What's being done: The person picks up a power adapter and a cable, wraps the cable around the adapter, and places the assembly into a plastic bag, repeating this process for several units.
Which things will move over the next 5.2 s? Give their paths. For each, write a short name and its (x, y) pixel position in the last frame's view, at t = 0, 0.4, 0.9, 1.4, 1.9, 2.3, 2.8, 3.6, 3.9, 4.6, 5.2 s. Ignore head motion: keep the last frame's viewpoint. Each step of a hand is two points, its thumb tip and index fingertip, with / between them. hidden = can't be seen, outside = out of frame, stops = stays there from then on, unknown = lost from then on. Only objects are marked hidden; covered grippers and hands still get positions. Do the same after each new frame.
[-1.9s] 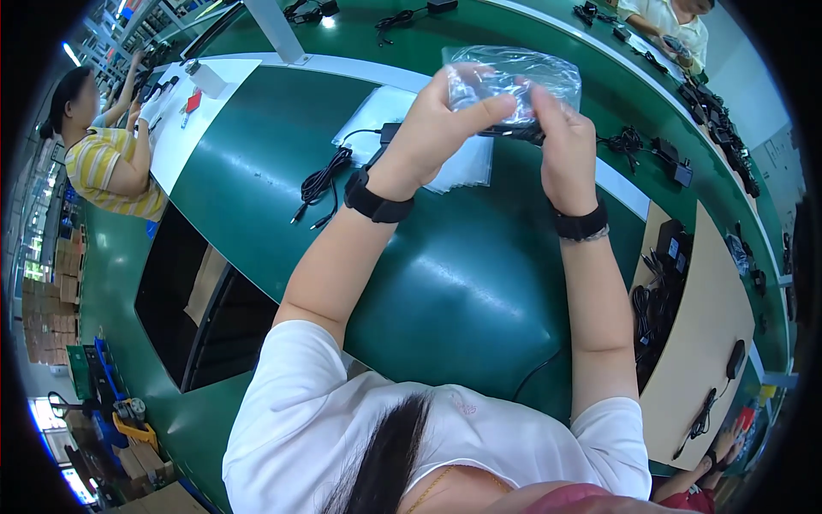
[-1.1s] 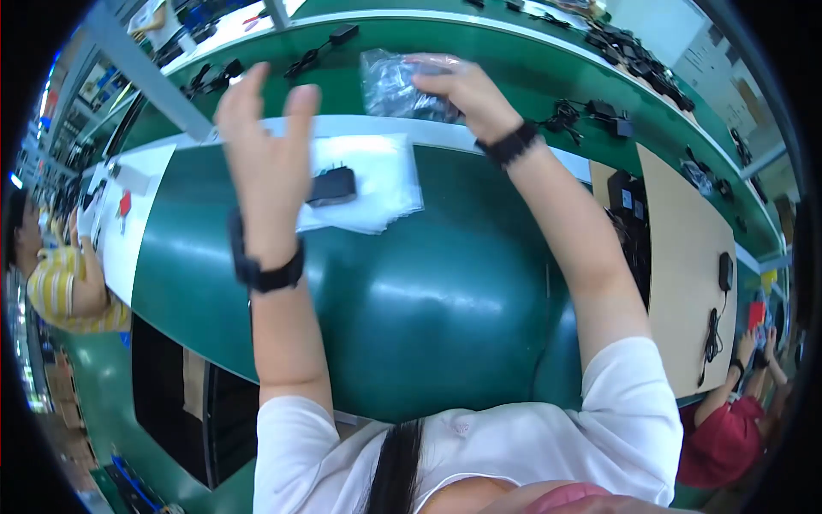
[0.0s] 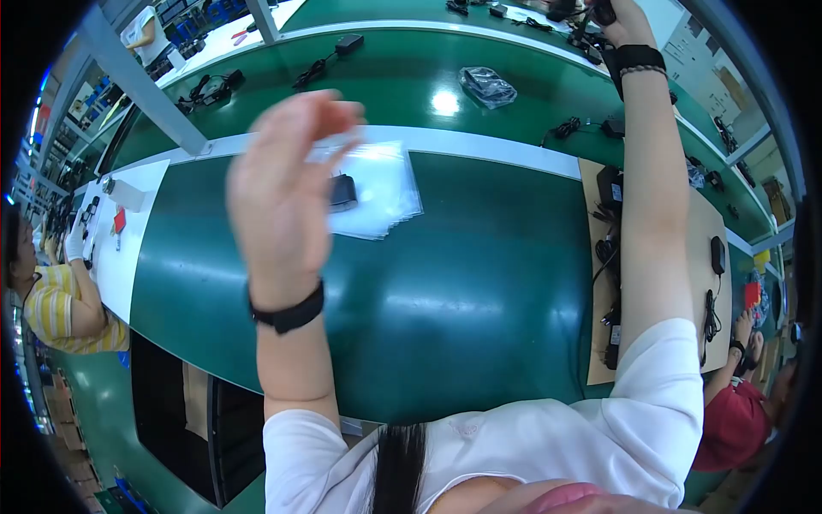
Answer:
black power adapter with cable: (597, 12) (328, 136) (384, 150) (386, 146) (401, 148) (332, 157) (365, 155) (358, 150) (360, 167) (572, 89) (533, 31)
left hand: (290, 113)/(324, 98) (270, 99)/(319, 93) (424, 138)/(382, 107) (432, 146)/(387, 118) (450, 154)/(397, 120) (397, 141)/(316, 118) (414, 140)/(359, 121) (404, 140)/(352, 117) (406, 141)/(332, 124) (355, 208)/(343, 177) (372, 204)/(352, 174)
right hand: outside (527, 239)/(476, 179) (465, 106)/(457, 83) (442, 129)/(418, 100) (449, 176)/(428, 166) (456, 123)/(445, 115) (427, 138)/(404, 126) (426, 142)/(400, 112) (448, 206)/(422, 110) (652, 90)/(611, 37) (519, 67)/(546, 25)

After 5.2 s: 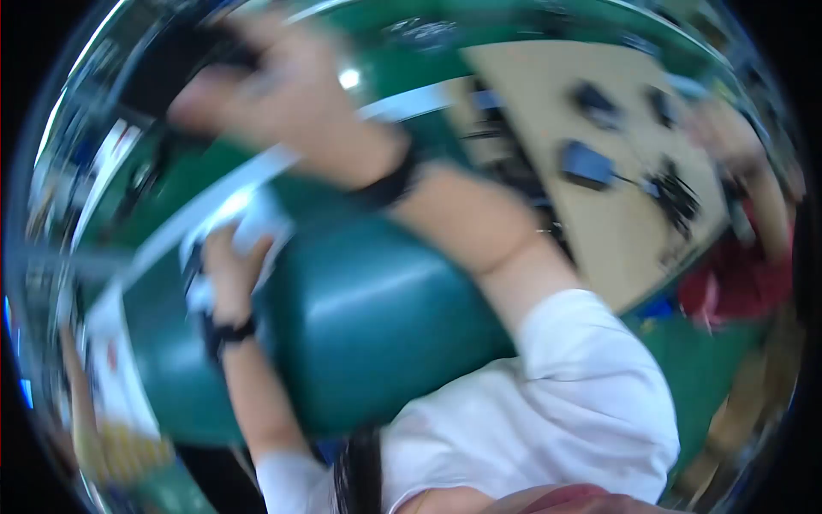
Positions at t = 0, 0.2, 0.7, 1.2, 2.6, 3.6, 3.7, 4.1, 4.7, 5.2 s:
black power adapter with cable: (180, 67) (192, 39) (257, 5) (229, 44) (233, 188) (232, 145) (224, 136) (234, 86) (230, 89) (205, 147)
clear plastic bag: hidden hidden (248, 214) (209, 239) (156, 186) (170, 158) (177, 185) (196, 179) (219, 155) (182, 187)
black power adapter with two-plug cable: (222, 244) (217, 243) (205, 242) hidden (184, 269) stops
left hand: (266, 239)/(238, 223) (265, 224)/(245, 222) (255, 218)/(256, 236) (203, 209)/(204, 237) (186, 175)/(187, 187) (224, 195)/(214, 194) (246, 192)/(224, 208) (176, 190)/(191, 206) (235, 173)/(244, 188) (163, 191)/(160, 187)
right hand: (186, 113)/(199, 38) (186, 104)/outside (261, 34)/outside (246, 43)/(251, 26) (252, 194)/(219, 163) (231, 130)/(239, 132) (222, 140)/(233, 119) (246, 67)/(241, 75) (262, 68)/(230, 92) (213, 138)/(216, 107)

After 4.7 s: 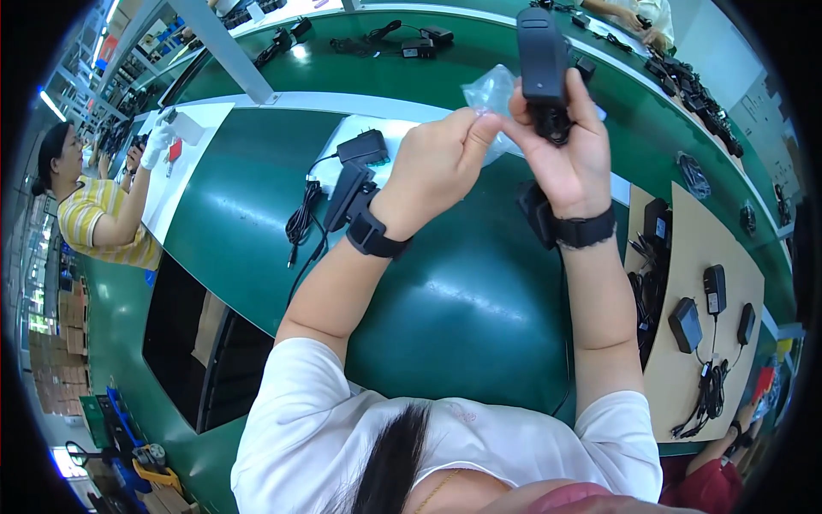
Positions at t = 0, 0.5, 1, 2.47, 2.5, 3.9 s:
black power adapter with cable: (543, 67) (473, 83) (422, 129) (421, 106) stops
clear plastic bag: (492, 100) (424, 90) (406, 97) (435, 107) (426, 110) (435, 92)
left hand: (499, 126)/(480, 140) (415, 75)/(413, 69) (420, 94)/(408, 85) (437, 108)/(401, 47) (410, 113)/(382, 46) (433, 110)/(437, 90)
right hand: (578, 79)/(542, 69) (517, 89)/(518, 65) (453, 150)/(449, 106) (459, 116)/(454, 82) (450, 121)/(437, 88) (530, 102)/(513, 56)

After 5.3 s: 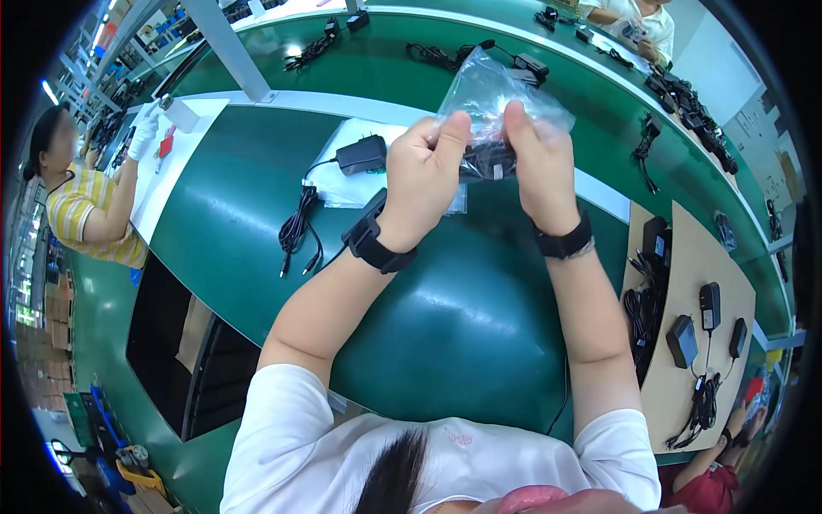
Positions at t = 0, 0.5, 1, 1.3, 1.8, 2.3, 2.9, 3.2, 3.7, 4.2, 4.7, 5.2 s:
black power adapter with cable: (485, 152) (483, 137) (472, 135) (594, 103) (611, 125) (624, 145) stops
clear plastic bag: (498, 113) (503, 110) (488, 116) (591, 101) (609, 124) (624, 145) stops
black power adapter with cable: (525, 73) (525, 73) (525, 73) (525, 73) (475, 91) (436, 46) (445, 82) (329, 70) (550, 129) (528, 108) (523, 111) (344, 128)
left hand: (460, 118)/(468, 138) (440, 100)/(462, 112) (433, 97)/(430, 103) (338, 80)/(311, 42) unknown
right hand: (507, 109)/(496, 129) (519, 108)/(494, 112) (498, 124)/(478, 98) (590, 105)/(589, 91) (531, 83)/(529, 65) (567, 35)/(566, 54) (514, 256)/(543, 179) (470, 163)/(460, 123) (570, 85)/(543, 89) (582, 95)/(540, 64) (570, 116)/(531, 67) (503, 96)/(462, 112)

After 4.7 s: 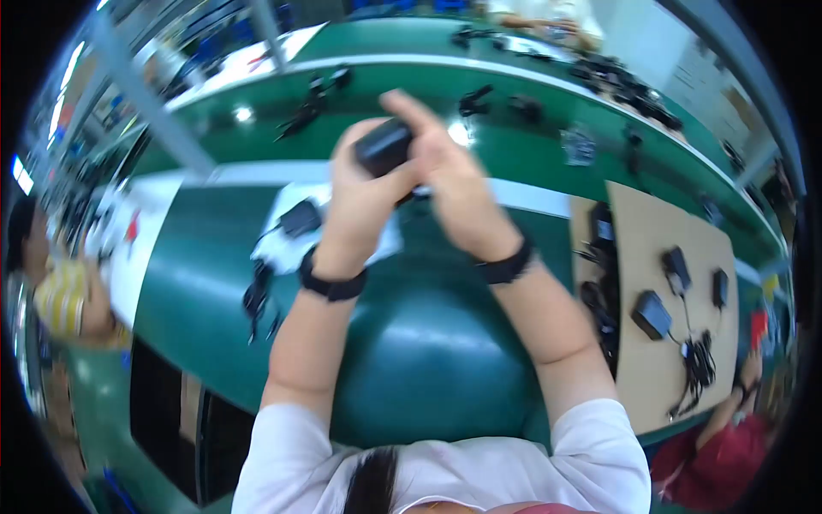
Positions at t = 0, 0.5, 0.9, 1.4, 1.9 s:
black power adapter with cable: (384, 146) (264, 197) (318, 161) (402, 132) (464, 82)
left hand: (422, 165)/(398, 129) (329, 169)/(282, 134) (385, 153)/(352, 123) (374, 192)/(345, 160) (332, 235)/(320, 242)
right hand: (429, 135)/(396, 101) (382, 134)/(348, 160) (413, 141)/(381, 120) (495, 80)/(490, 64) (471, 112)/(492, 65)

